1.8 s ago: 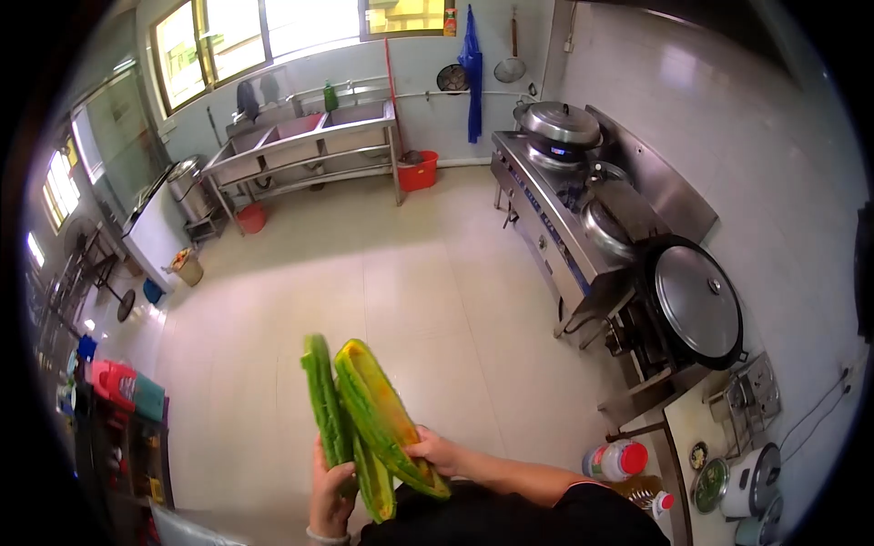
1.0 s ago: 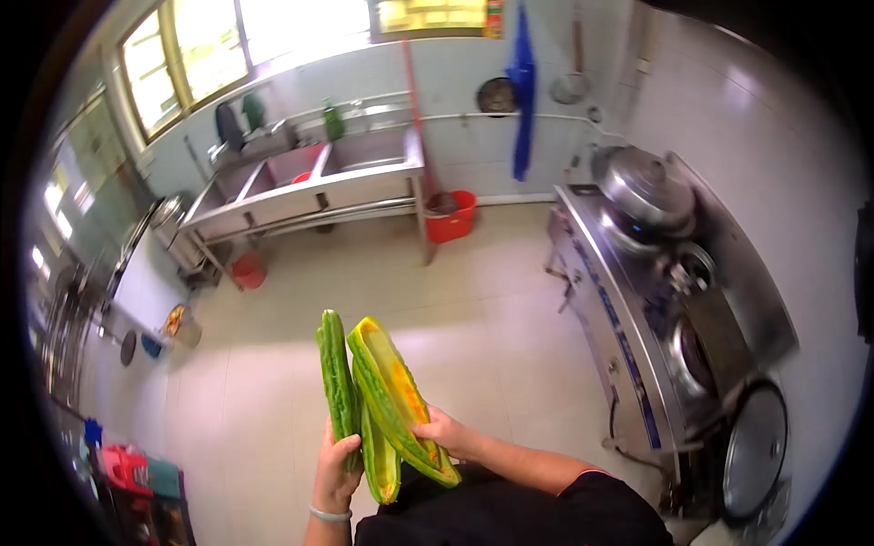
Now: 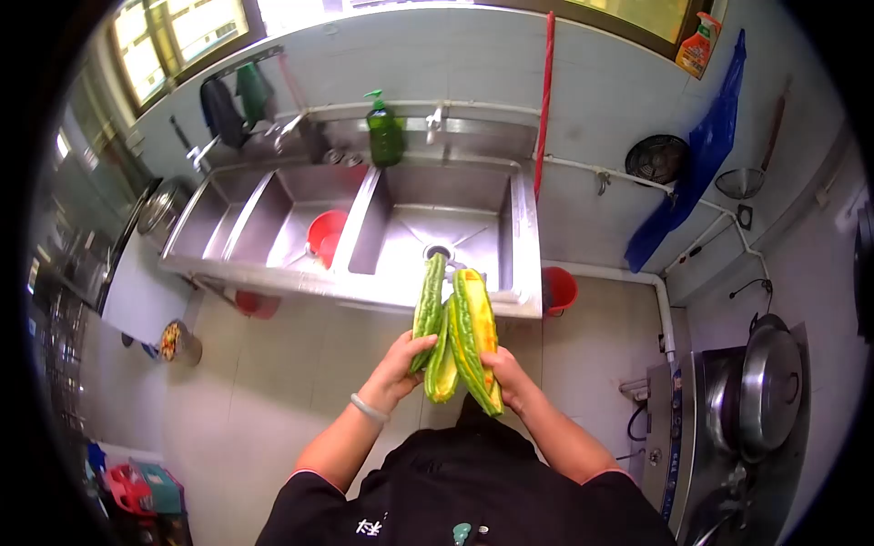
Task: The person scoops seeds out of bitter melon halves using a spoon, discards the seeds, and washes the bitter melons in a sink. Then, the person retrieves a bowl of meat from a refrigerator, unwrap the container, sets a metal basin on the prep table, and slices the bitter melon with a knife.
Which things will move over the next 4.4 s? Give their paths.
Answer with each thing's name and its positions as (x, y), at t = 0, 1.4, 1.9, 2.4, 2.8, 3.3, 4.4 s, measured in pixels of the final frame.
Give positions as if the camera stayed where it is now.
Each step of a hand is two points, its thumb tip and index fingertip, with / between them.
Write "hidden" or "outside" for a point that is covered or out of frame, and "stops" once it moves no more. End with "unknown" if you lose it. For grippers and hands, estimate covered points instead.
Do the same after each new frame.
yellow-fleshed bitter melon half: (475, 339) (445, 264) stops
pale green bitter melon half: (429, 308) (402, 256) stops
pale green bitter melon half: (441, 362) (391, 241) stops
left hand: (435, 337)/(442, 329) (413, 244)/(400, 242) unknown
right hand: (476, 354)/(465, 347) (651, 381)/(649, 385) unknown

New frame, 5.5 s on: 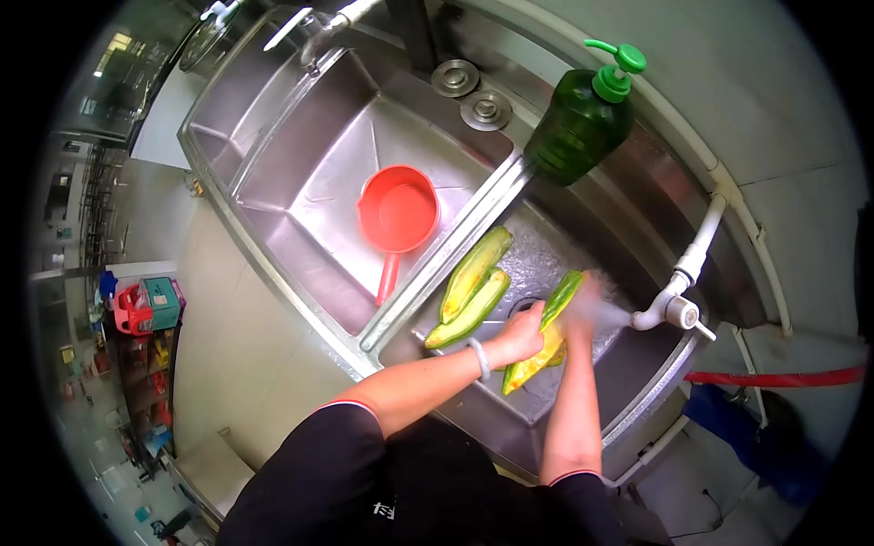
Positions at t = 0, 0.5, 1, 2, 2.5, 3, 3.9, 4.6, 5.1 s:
yellow-fleshed bitter melon half: (560, 300) (573, 271) (582, 266) (542, 296) (487, 313) (506, 326) (489, 332) stops
yellow-fleshed bitter melon half: (533, 360) (533, 360) (533, 360) (533, 360) (536, 350) (562, 295) (572, 303) (520, 353) (520, 353)
pale green bitter melon half: (468, 310) (468, 310) (468, 310) (468, 310) (468, 310) (468, 310) (468, 310) (478, 311) (556, 309)
left hand: (538, 329)/(545, 303) (558, 288)/(559, 263) (568, 273)/(566, 251) (538, 292)/(548, 295) (480, 317)/(487, 313) (494, 337)/(488, 309) (575, 313)/(570, 302) (464, 334)/(438, 318) (516, 323)/(519, 307)
right hand: (572, 286)/(574, 279) (556, 311)/(557, 306) (547, 326)/(544, 316) (546, 357)/(555, 336) (543, 361)/(549, 356) (550, 324)/(565, 305) (572, 317)/(577, 311) (546, 343)/(568, 330) (558, 304)/(564, 291)

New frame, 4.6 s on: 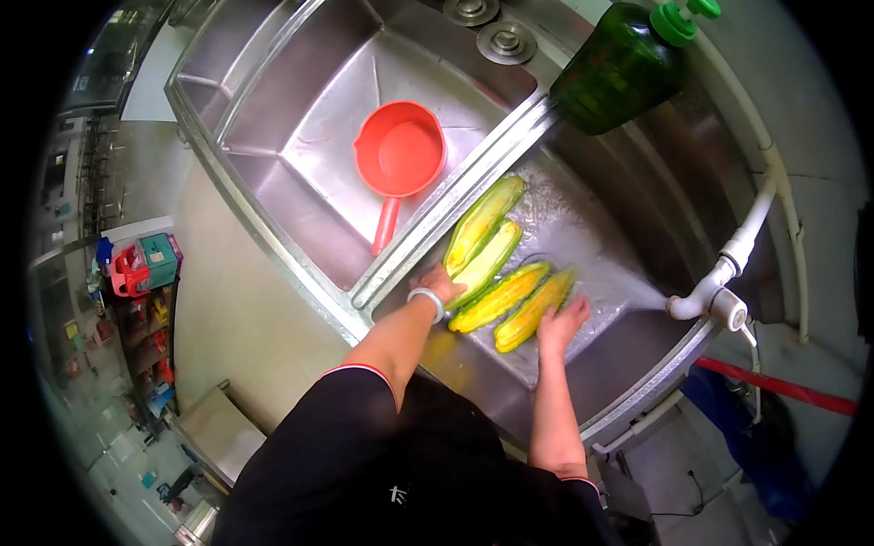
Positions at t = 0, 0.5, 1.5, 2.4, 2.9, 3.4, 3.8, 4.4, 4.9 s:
pale green bitter melon half: (483, 265) (574, 277) (574, 293) (538, 298) (538, 298) (553, 275) (549, 292) (569, 289) (564, 286)
pale green bitter melon half: (483, 222) (483, 222) (493, 224) (601, 268) (556, 270) (505, 287) (505, 286) (557, 254) (589, 220)
left hand: (468, 290)/(439, 270) (526, 283)/(531, 265) (498, 263)/(468, 235) (558, 255)/(556, 242) (557, 252)/(566, 263) (509, 289)/(506, 285) (503, 291)/(498, 280) (557, 258)/(556, 257) (572, 249)/(577, 252)
right hand: (555, 306)/(580, 294) (575, 267)/(582, 252) (575, 333)/(567, 325) (636, 270)/(640, 258) (544, 332)/(569, 302) (541, 296)/(556, 292) (543, 316)/(543, 308) (554, 317)/(570, 300) (569, 315)/(580, 300)

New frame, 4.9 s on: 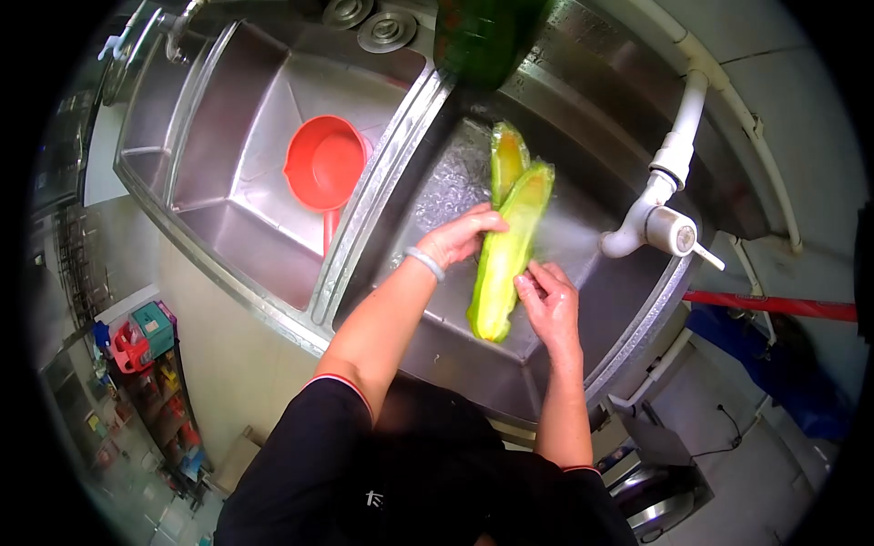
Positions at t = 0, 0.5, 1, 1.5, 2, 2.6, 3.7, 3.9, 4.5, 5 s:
yellow-fleshed bitter melon half: hidden (488, 259) (466, 227) (439, 303) (315, 410) (321, 474) hidden hidden hidden hidden
yellow-fleshed bitter melon half: hidden (518, 276) (541, 210) (601, 407) (474, 519) (454, 463) (313, 524) (305, 529) outside outside
pale green bitter melon half: (509, 253) (457, 277) (453, 258) (445, 210) (301, 292) (276, 387) outside outside outside outside
pale green bitter melon half: (507, 177) (466, 225) (461, 189) (471, 239) (385, 280) (357, 343) hidden hidden hidden hidden
left hand: (502, 213)/(514, 214) (461, 255)/(473, 247) (454, 243)/(446, 196) (443, 290)/(401, 220) (338, 395)/(248, 336) (326, 454)/(248, 418) outside outside outside outside
right hand: (516, 281)/(526, 262) (518, 280)/(534, 275) (540, 217)/(544, 210) (634, 327)/(648, 319) (657, 323)/(687, 302) (564, 357)/(621, 309) (306, 513)/(307, 510) (302, 522)/(302, 518) (303, 545)/(303, 542) outside

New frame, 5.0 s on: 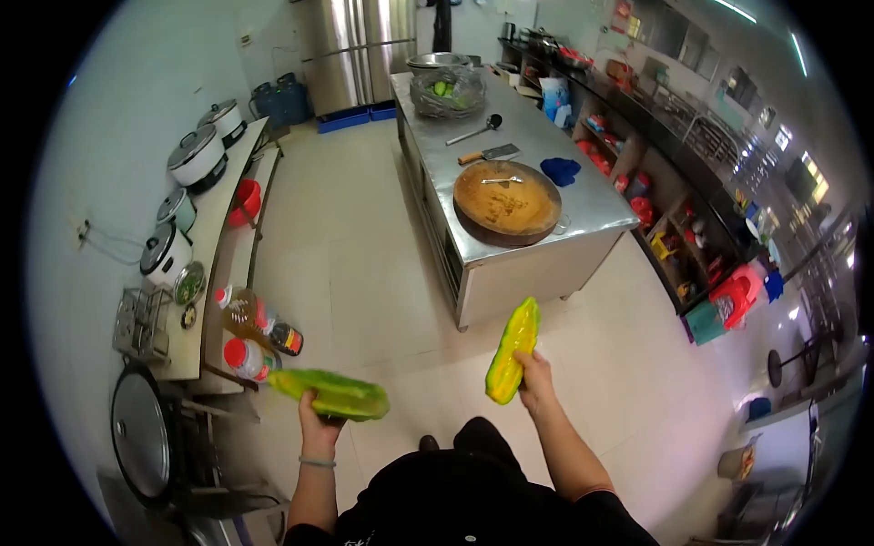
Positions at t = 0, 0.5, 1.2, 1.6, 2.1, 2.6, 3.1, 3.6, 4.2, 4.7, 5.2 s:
yellow-fleshed bitter melon half: (513, 351) (517, 215) hidden hidden hidden hidden hidden hidden hidden hidden hidden
pale green bitter melon half: (328, 394) (453, 212) (517, 196) (519, 193) hidden hidden hidden hidden hidden hidden hidden
steel refrigerator door with blue trim: (337, 82) (337, 82) (337, 82) (337, 82) (337, 82) (337, 82) (337, 82) (337, 82) (337, 82) (330, 79) (316, 90)
steel refrigerator door with blue trim: (386, 71) (386, 71) (386, 71) (386, 71) (386, 71) (386, 71) (386, 71) (386, 71) (392, 66) (405, 73) (414, 75)
left hand: (313, 390)/(326, 381) (454, 185)/(459, 191) (510, 167)/(511, 147) (420, 131)/(430, 133) (367, 90)/(365, 92) (300, 127)/(294, 132) (324, 77)/(323, 79) (328, 68)/(327, 71) (349, 53)/(348, 53) (352, 54)/(350, 53) (327, 69)/(325, 68)
right hand: (517, 353)/(514, 347) (519, 215)/(521, 216) (521, 190)/(530, 193) (532, 182)/(541, 186) (443, 66)/(446, 62) (346, 67)/(346, 68) (356, 67)/(357, 68) (361, 48)/(364, 49) (358, 47)/(361, 47) (378, 50)/(378, 52) (399, 49)/(399, 52)

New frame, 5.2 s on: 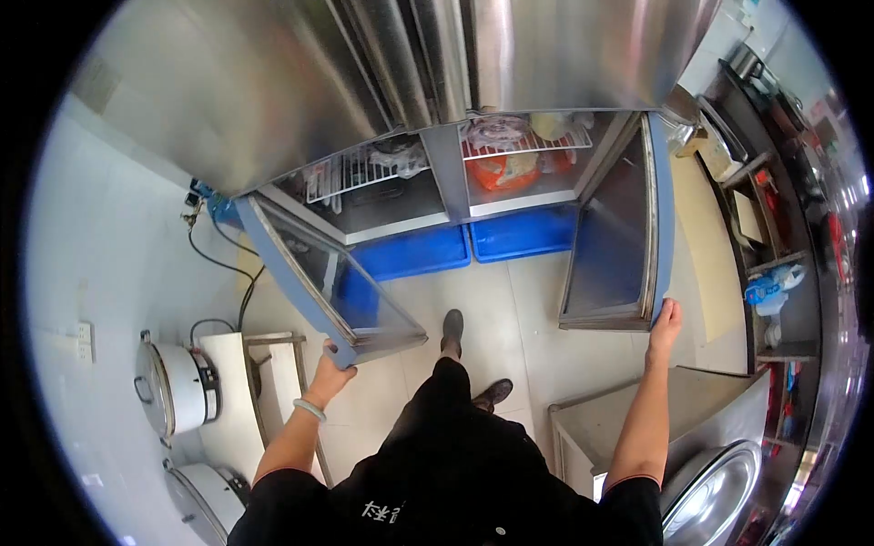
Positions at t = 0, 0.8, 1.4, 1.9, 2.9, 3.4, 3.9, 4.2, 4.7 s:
steel refrigerator door with blue trim: (328, 284) (319, 288) (324, 293) (324, 293) (324, 293) (324, 293) (324, 293) (324, 293) (311, 299)
steel refrigerator door with blue trim: (621, 229) (618, 229) (621, 230) (620, 231) (619, 252) (611, 240) (544, 188) (551, 176) (551, 176)
plastic-wrapped bowl of meat: (397, 150) (397, 150) (397, 150) (397, 150) (399, 168) (388, 173) (405, 326) (446, 386) (576, 382)
left hand: (354, 367)/(342, 347) (334, 390)/(320, 365) (395, 419)/(395, 401) (391, 256)/(398, 260) (384, 152)/(388, 155) (379, 209)/(382, 205) (395, 361)/(400, 350) (421, 404)/(427, 382) (282, 355)/(311, 354)
right hand: (670, 301)/(662, 302) (670, 302)/(663, 300) (676, 304)/(669, 302) (671, 303)/(662, 303) (647, 333)/(660, 319) (640, 304)/(633, 304) (479, 334)/(508, 307) (475, 398)/(484, 365) (582, 412)/(577, 399)

